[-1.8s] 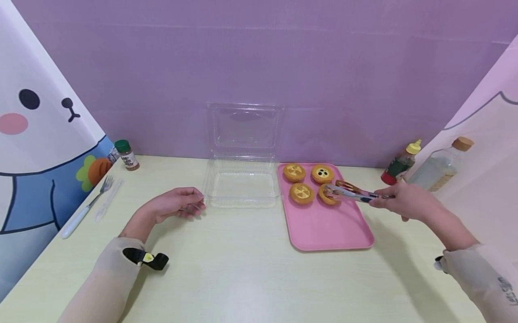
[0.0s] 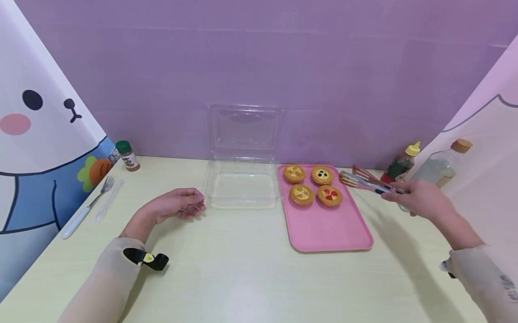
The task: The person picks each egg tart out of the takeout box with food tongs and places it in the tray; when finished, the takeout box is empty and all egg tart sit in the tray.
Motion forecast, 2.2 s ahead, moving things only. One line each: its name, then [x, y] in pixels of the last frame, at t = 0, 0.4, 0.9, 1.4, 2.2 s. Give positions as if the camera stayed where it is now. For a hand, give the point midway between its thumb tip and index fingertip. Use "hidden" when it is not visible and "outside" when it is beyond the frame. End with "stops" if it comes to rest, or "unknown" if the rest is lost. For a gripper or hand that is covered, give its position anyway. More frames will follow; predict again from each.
metal food tongs: [373, 183] [376, 188] [377, 192] [378, 195] [380, 203]
right hand: [384, 193] [386, 196] [386, 200] [387, 203] [386, 212]

